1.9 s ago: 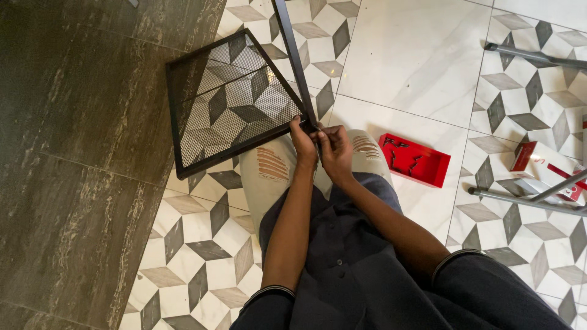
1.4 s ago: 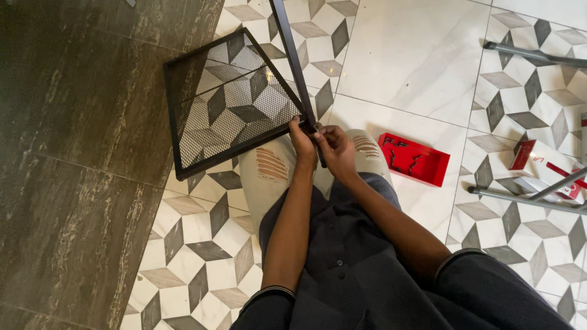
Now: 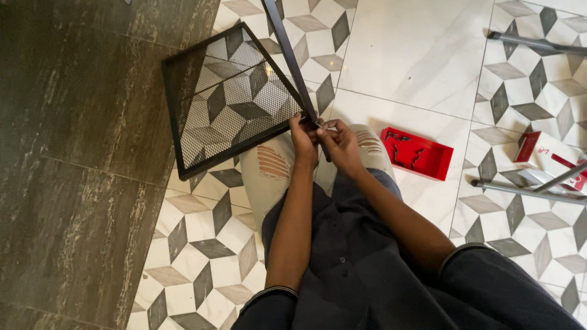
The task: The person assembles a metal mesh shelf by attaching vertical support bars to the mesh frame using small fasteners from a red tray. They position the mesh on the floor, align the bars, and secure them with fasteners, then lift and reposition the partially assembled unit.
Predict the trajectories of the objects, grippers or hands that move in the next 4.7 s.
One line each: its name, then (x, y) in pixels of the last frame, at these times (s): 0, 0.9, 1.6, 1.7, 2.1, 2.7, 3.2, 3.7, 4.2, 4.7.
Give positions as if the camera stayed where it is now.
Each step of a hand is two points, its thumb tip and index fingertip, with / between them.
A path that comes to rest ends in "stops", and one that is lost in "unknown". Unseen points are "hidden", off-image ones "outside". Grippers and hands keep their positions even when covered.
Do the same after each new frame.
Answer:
black metal support bar: (291, 62) (302, 64) (302, 66) (302, 67) (301, 68) (303, 68) (302, 71) (303, 71) (308, 70) (312, 69)
small silver hex key: (328, 129) (326, 129) (326, 125) (326, 125) (325, 126) (322, 126) (320, 123) (318, 123) (321, 124) (334, 114)
right hand: (321, 133)/(324, 131) (320, 131)/(321, 130) (321, 131)/(323, 128) (320, 133)/(322, 128) (322, 130)/(325, 127) (320, 131)/(325, 130) (317, 128)/(322, 128) (316, 126)/(319, 128) (318, 128)/(322, 123) (329, 117)/(330, 113)

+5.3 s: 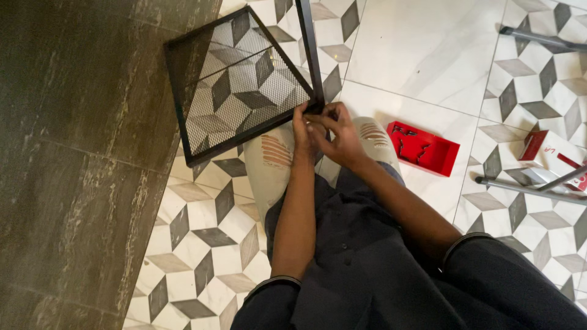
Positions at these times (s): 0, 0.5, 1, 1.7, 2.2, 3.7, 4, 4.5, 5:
black metal support bar: (312, 55) (314, 55) (311, 56) (310, 56) (309, 54) (322, 51) (320, 52) (346, 50) (341, 50)
small silver hex key: (314, 121) (322, 116) (331, 110) (335, 108) (322, 121) (320, 116) stops
left hand: (303, 102)/(321, 102) (301, 103)/(319, 101) (302, 107)/(315, 101) (300, 106)/(315, 100) (300, 106)/(316, 104) (293, 102)/(315, 107) (293, 103)/(314, 107) stops
right hand: (311, 129)/(308, 116) (316, 131)/(319, 118) (338, 111)/(335, 100) (336, 104)/(339, 98) (322, 130)/(323, 125) (316, 125)/(324, 119) (317, 122)/(324, 118) (320, 119)/(329, 114) (318, 121)/(322, 109)

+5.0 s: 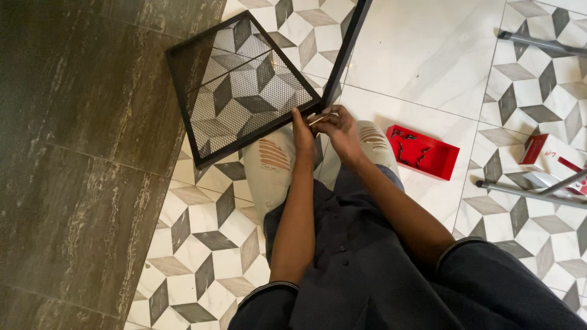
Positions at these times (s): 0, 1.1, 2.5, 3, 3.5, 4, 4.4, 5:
black metal support bar: (343, 55) (334, 55) (329, 55) (329, 56) (333, 54) (332, 57) (327, 59) (320, 58)
small silver hex key: (319, 118) (327, 113) hidden hidden (333, 115) stops
left hand: (293, 110)/(314, 109) (289, 111)/(313, 106) (292, 110)/(314, 101) (300, 105)/(317, 102) (305, 109)/(320, 110) (307, 108)/(321, 110) (305, 111)/(319, 114) (307, 105)/(318, 112)
right hand: (320, 124)/(324, 113) (336, 108)/(336, 112) (317, 111)/(322, 109) (324, 108)/(330, 113) (346, 100)/(334, 115) (347, 102)/(336, 122) (344, 108)/(333, 124) (346, 106)/(333, 126)

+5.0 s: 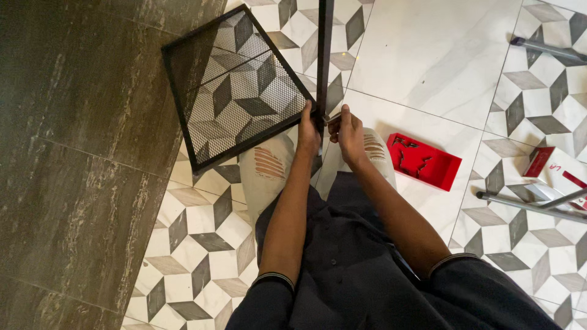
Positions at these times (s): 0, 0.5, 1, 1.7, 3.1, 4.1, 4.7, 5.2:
black mesh shelf panel: (236, 86) (232, 86) (232, 86) (230, 87) (229, 86) (254, 67) (271, 61) (266, 61)
black metal support bar: (324, 55) (329, 51) (319, 53) (315, 56) (297, 52) (342, 40) (356, 48) (330, 53)
left hand: (308, 104)/(320, 111) (307, 108)/(318, 113) (299, 105)/(316, 110) (299, 106)/(312, 109) (274, 130)/(280, 125) (215, 116)/(199, 111) (231, 112)/(219, 101) (232, 130)/(221, 121)
right hand: (349, 107)/(334, 127) (342, 114)/(327, 129) (354, 108)/(342, 116) (306, 97)/(315, 91) (298, 99)/(306, 87) (328, 90)/(336, 97) (336, 101)/(340, 103) (324, 107)/(333, 107)

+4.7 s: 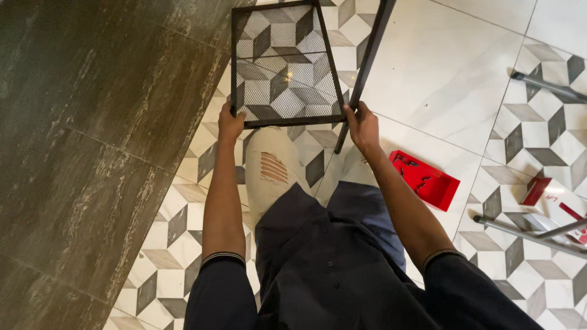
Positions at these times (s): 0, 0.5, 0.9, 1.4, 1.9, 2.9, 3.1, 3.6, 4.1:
black mesh shelf panel: (284, 64) (280, 64) (283, 59) (305, 75) stops
black metal support bar: (369, 55) (343, 59) (345, 58) (357, 63) stops
left hand: (243, 112)/(232, 100) (242, 129)/(232, 120) (245, 129)/(230, 121) (265, 102)/(248, 90) (413, 152)/(414, 139) (411, 158)/(416, 142) (410, 158)/(414, 142) (413, 155)/(415, 139) (418, 156)/(420, 135)
right hand: (347, 105)/(350, 107) (334, 110)/(343, 110) (335, 113)/(347, 106) (390, 121)/(386, 115) (443, 163)/(445, 158) (437, 170)/(438, 165) (439, 164)/(440, 160) (430, 153)/(438, 143) (431, 158)/(443, 142)

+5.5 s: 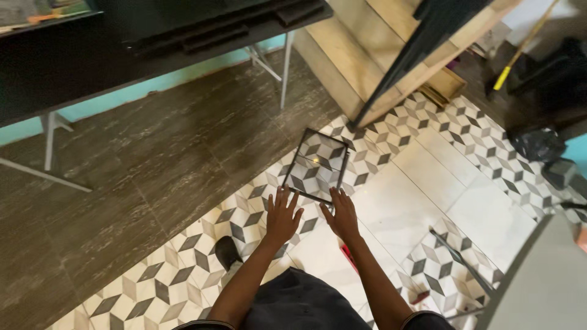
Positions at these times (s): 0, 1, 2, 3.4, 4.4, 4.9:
black metal support bar: (225, 26) (225, 26) (225, 26) (225, 26) (225, 26) (185, 37)
black metal bar with holes: (216, 20) (216, 20) (216, 20) (185, 13) (160, 7) (160, 7)
left hand: (302, 209)/(296, 190) (231, 130)/(226, 112) (219, 95)/(214, 77) (170, 29)/(171, 23) (176, 42)/(176, 30) (173, 40)/(172, 30)
right hand: (322, 205)/(332, 188) (256, 127)/(270, 110) (237, 87)/(248, 73) (202, 44)/(224, 40) (209, 49)/(233, 43) (212, 52)/(235, 43)

